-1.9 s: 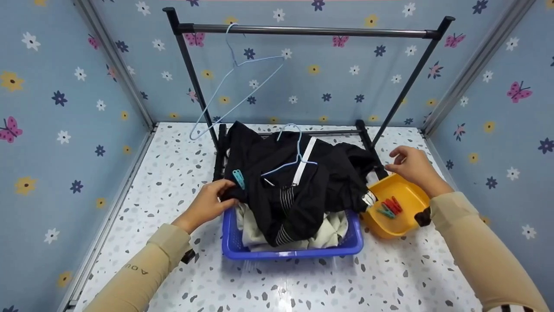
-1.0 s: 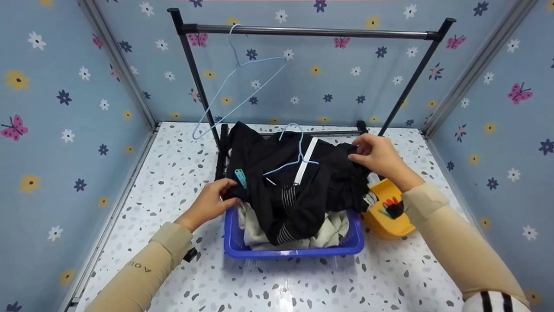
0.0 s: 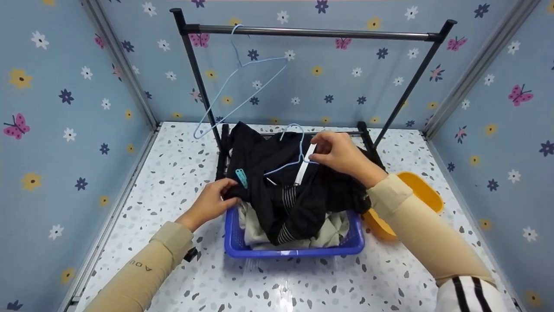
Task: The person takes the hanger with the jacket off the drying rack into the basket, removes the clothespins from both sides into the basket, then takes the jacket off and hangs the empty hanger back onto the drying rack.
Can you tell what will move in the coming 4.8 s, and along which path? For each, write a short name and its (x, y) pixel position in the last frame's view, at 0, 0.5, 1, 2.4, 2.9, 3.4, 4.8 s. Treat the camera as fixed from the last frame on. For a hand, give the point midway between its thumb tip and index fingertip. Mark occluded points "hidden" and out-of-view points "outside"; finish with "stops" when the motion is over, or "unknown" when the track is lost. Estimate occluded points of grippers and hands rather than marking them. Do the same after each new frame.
teal clothespin: (241, 178) (241, 178) (241, 178) (238, 177) (239, 170) (253, 167) (316, 148)
black jacket with white zipper: (298, 180) (298, 182) (295, 188) (285, 192) (287, 190) (292, 189) (297, 183)
right hand: (305, 147) (275, 153) (246, 161) (231, 173) (232, 165) (246, 163) (308, 147)

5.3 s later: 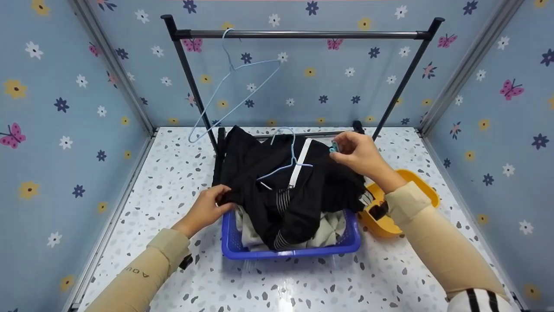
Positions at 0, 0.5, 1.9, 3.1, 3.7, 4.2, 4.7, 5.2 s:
teal clothespin: (334, 147) (349, 151) (387, 177) (388, 199) (392, 205) (392, 205) hidden hidden
left hand: (228, 196) (228, 196) (228, 196) (228, 196) (228, 196) (228, 193) (231, 190) (233, 182)
right hand: (326, 146) (341, 148) (377, 173) (378, 194) (377, 173) (358, 154) (332, 147) (304, 148)

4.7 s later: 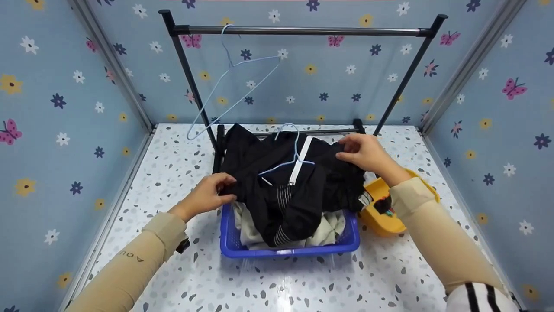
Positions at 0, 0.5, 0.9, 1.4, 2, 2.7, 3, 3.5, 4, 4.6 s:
light blue wire hanger: (295, 160) (295, 160) (295, 160) (293, 161) (294, 162) (297, 163) (310, 159) (327, 156) (323, 148) (301, 141)
left hand: (230, 188) (231, 180) (231, 180) (239, 179) (244, 170) (245, 170) (239, 167) (237, 167) (243, 175) (245, 184)
right hand: (332, 145) (303, 147) (289, 150) (284, 152) (285, 153) (289, 154) (302, 150) (322, 144) (320, 135) (301, 128)

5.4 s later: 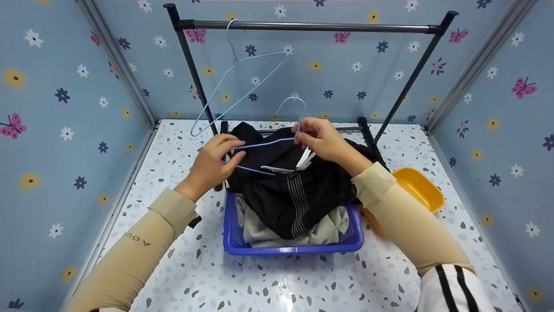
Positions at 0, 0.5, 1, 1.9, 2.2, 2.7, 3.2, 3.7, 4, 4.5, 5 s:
light blue wire hanger: (290, 146) (286, 145) (269, 141) (271, 115) (282, 102) (311, 87) (341, 75) (361, 70) (368, 74) (379, 79) (380, 83)
left hand: (239, 145) (241, 143) (219, 133) (208, 119) (218, 131) (247, 167) (252, 175) stops
right hand: (289, 131) (287, 132) (302, 129) (310, 119) (322, 110) (350, 100) (372, 93) (387, 88) (393, 90) (399, 97) (398, 104)

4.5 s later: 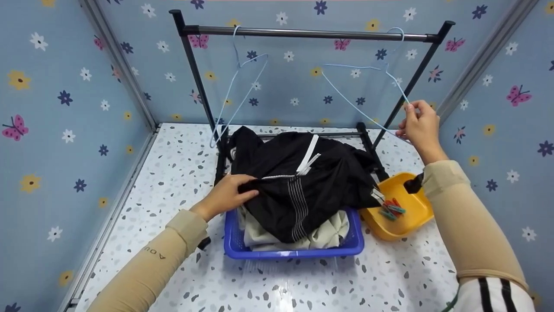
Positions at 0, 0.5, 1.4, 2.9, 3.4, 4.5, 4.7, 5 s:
left hand: (253, 182) (253, 182) (254, 179) (250, 182) (245, 186) (273, 231) (272, 227) (271, 215)
right hand: (398, 103) (397, 110) (392, 109) (322, 169) (314, 190) (302, 231) (303, 225) (324, 182)

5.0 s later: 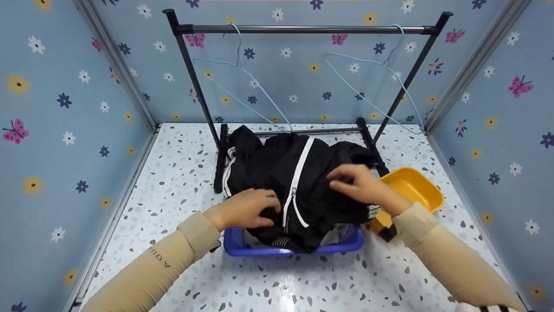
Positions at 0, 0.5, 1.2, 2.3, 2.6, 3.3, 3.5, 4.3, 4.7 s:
left hand: (271, 212) (243, 160) (237, 166) (257, 174) (269, 190) (278, 195) (282, 204) (285, 216) (286, 216)
right hand: (322, 178) (347, 167) (339, 153) (295, 168) (290, 195) (294, 224) (295, 225) (341, 156) (338, 163)

